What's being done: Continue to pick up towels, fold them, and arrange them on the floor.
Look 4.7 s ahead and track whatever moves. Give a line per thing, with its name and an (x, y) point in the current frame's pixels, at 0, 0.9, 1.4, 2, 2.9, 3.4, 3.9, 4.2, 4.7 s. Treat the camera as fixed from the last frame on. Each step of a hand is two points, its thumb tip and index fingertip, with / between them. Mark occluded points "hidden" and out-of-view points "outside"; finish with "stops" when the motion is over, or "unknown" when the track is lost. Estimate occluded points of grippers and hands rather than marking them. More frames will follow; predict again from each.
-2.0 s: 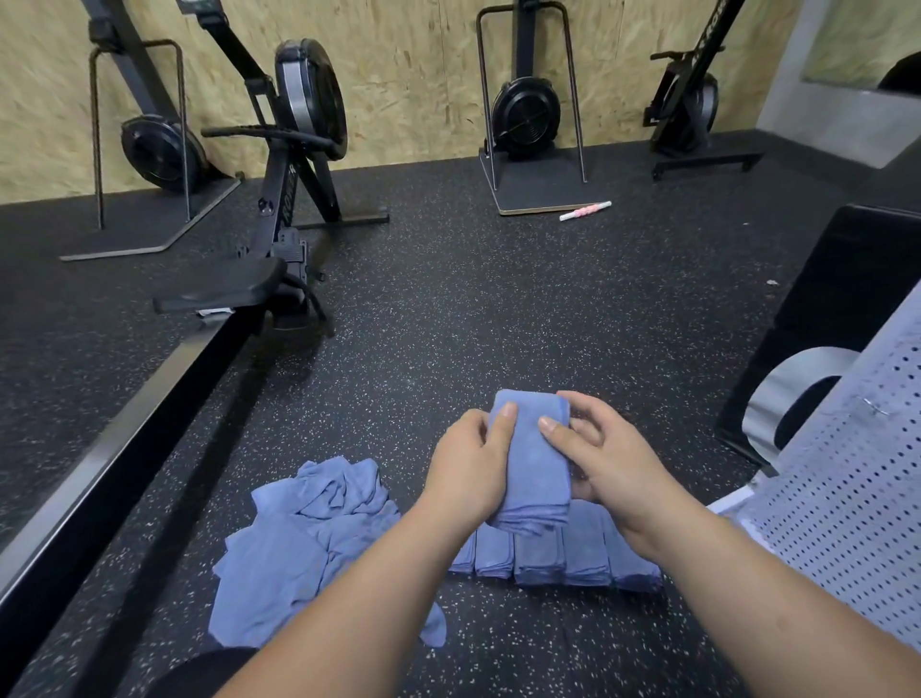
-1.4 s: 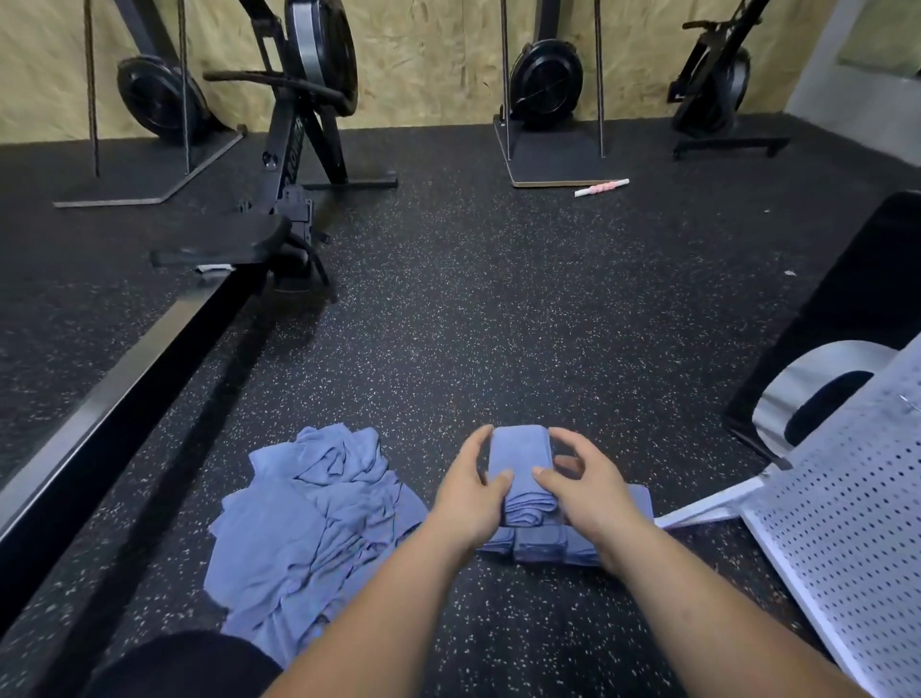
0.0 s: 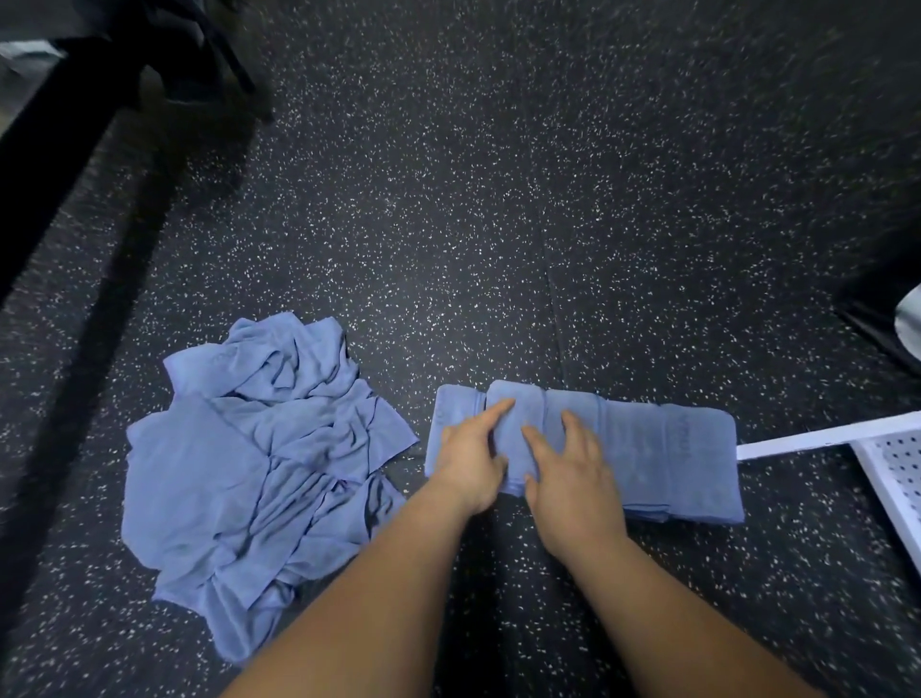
blue towel: (515, 429) (503, 480) stops
blue towel: (194, 482) (194, 482) (183, 490) (132, 595) hidden outside (814, 656) (708, 533) (631, 533)
left hand: (493, 457)/(504, 399) (379, 539)/(366, 468) (258, 587)/(245, 519) (32, 524)/(30, 495) unknown
right hand: (526, 468)/(528, 418) (471, 513)/(486, 443) (390, 550)/(396, 480) (259, 562)/(261, 509) unknown

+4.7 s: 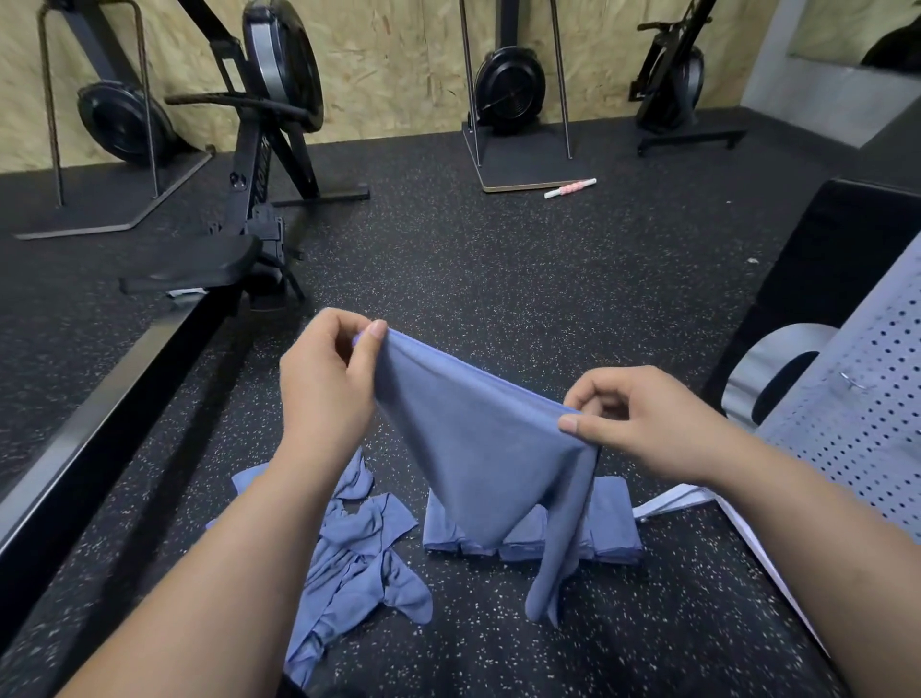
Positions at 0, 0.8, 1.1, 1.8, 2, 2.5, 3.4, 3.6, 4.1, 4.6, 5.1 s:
blue towel: (492, 449) (530, 486) (547, 474) (520, 439) (523, 403) (564, 502) (526, 479) (532, 496) (521, 472) (508, 442) (513, 428)
left hand: (374, 325)/(372, 340) (484, 381)/(484, 387) (507, 414)/(511, 385) (418, 354)/(418, 367) (399, 349)/(399, 363) (470, 379)/(473, 345) (508, 397)/(520, 383) (518, 407)/(522, 378) (488, 387)/(487, 361) (375, 359)/(375, 345) (390, 368)/(392, 351)
right hand: (561, 425)/(573, 425) (559, 417)/(568, 422) (557, 407)/(563, 412) (604, 390)/(609, 395) (622, 381)/(627, 385) (579, 409)/(553, 372) (541, 391)/(564, 418) (539, 395)/(561, 415) (546, 423)/(559, 419) (635, 427)/(639, 420) (667, 394)/(666, 403)

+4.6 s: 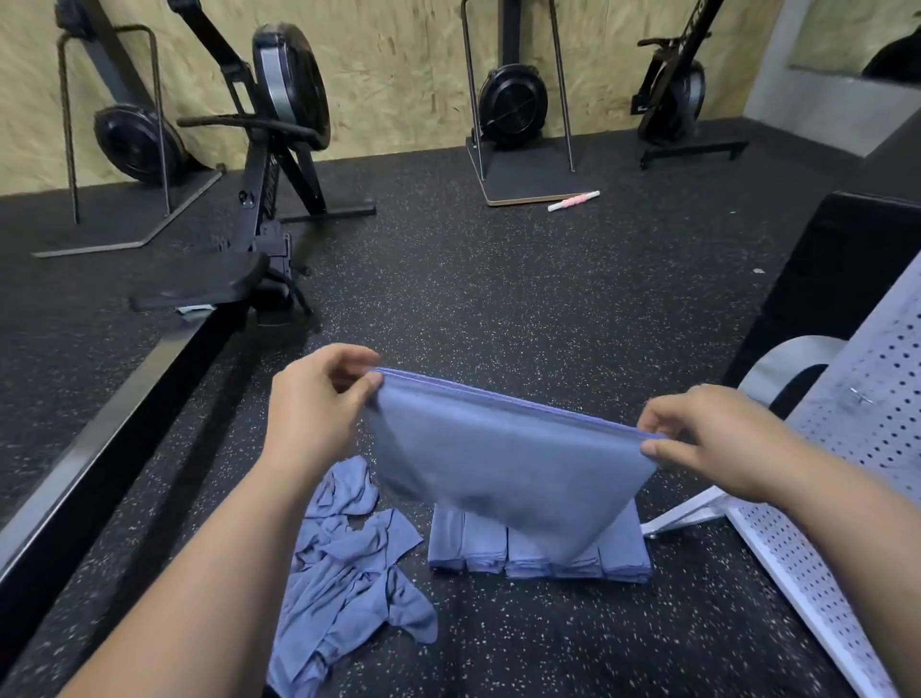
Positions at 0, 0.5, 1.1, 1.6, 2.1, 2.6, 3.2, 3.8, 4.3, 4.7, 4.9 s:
blue towel: (511, 461) (517, 446) (518, 437) (561, 448) (536, 417) (527, 449) (526, 468) (545, 477) (519, 431) (517, 460) (513, 458)
left hand: (378, 377)/(379, 364) (393, 386)/(395, 369) (364, 395)/(377, 384) (376, 369)/(383, 376) (386, 356)/(383, 362) (505, 402)/(501, 399) (516, 409)/(520, 404) (485, 426)/(490, 413) (456, 394)/(453, 395) (445, 386)/(449, 370) (438, 382)/(438, 379)
right hand: (639, 444)/(643, 438) (672, 411)/(672, 419) (664, 375)/(663, 373) (709, 321)/(689, 338) (690, 337)/(679, 342) (554, 389)/(556, 382) (532, 406)/(531, 403) (562, 386)/(561, 382) (588, 400)/(597, 399) (586, 395)/(591, 392) (579, 392)/(583, 390)

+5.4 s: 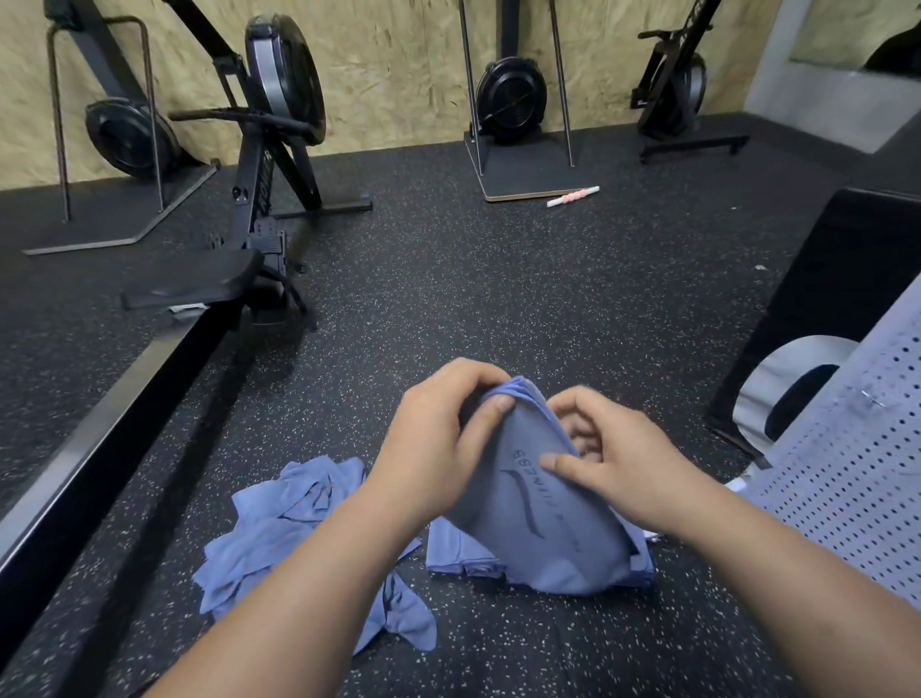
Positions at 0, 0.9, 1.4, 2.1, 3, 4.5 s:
blue towel: (532, 496) (500, 402) (495, 409) (487, 403) (503, 417) (530, 421)
left hand: (502, 396)/(508, 390) (354, 340)/(370, 343) (362, 351)/(378, 358) (353, 351)/(365, 349) (357, 341)/(366, 354) (436, 414)/(430, 367)
right hand: (544, 463)/(543, 428) (641, 378)/(629, 382) (624, 395)/(607, 377) (609, 405)/(625, 400) (631, 380)/(633, 355) (627, 419)/(629, 379)

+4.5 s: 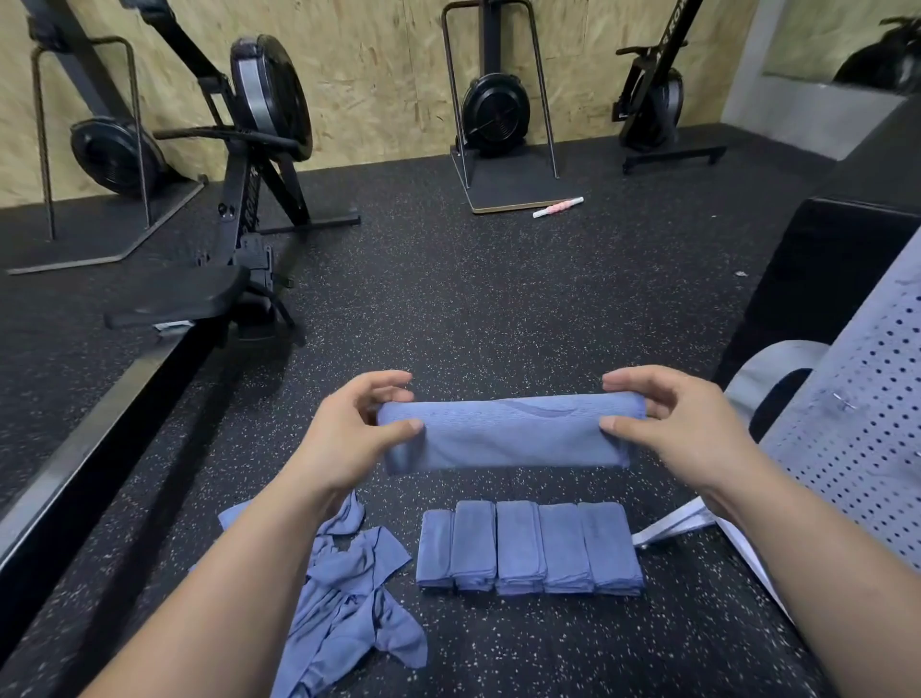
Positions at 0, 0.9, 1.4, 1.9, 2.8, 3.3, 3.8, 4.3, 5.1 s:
blue towel: (509, 432) (511, 429) (514, 428) (511, 448) (498, 423) (499, 428) (504, 440) (507, 428) (504, 467)
left hand: (417, 427)/(410, 381) (399, 404)/(404, 412) (425, 414)/(419, 388) (502, 435)/(513, 400) (482, 414)/(487, 396) (483, 410)/(487, 399) (490, 424)/(497, 413) (492, 428)/(500, 445) (487, 417)/(480, 443)
right hand: (604, 427)/(605, 388) (621, 412)/(612, 400) (609, 394)/(617, 373) (531, 435)/(533, 398) (536, 425)/(539, 415) (535, 432)/(545, 427) (520, 465)/(511, 393) (493, 486)/(490, 467) (508, 463)/(530, 397)

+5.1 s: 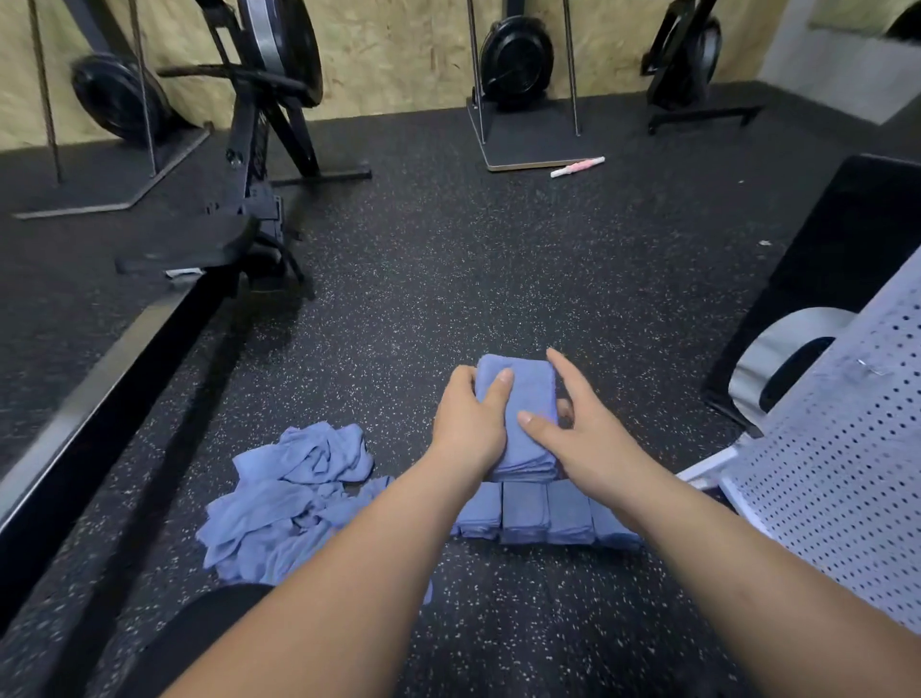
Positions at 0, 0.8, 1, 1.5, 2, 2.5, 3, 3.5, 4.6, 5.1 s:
blue towel: (521, 414) (464, 528) (445, 510) (444, 492) (448, 492) (440, 496) stops
blue towel: (328, 525) (328, 525) (328, 525) (328, 525) (328, 525) (278, 442) (246, 440) outside outside (545, 590)
left hand: (503, 367)/(495, 393) (452, 526)/(449, 486) (422, 519)/(428, 479) (425, 502)/(435, 462) (435, 503)/(435, 465) (379, 530)/(378, 504) (305, 518)/(310, 514) (236, 451)/(226, 461) (503, 515)/(498, 524) (526, 447)/(531, 448)
right hand: (524, 412)/(549, 348) (472, 541)/(465, 499) (449, 524)/(450, 490) (450, 508)/(447, 479) (449, 504)/(446, 477) (439, 512)/(441, 478) (436, 523)/(442, 488) (373, 532)/(377, 500) (527, 444)/(511, 423) (575, 463)/(547, 440)

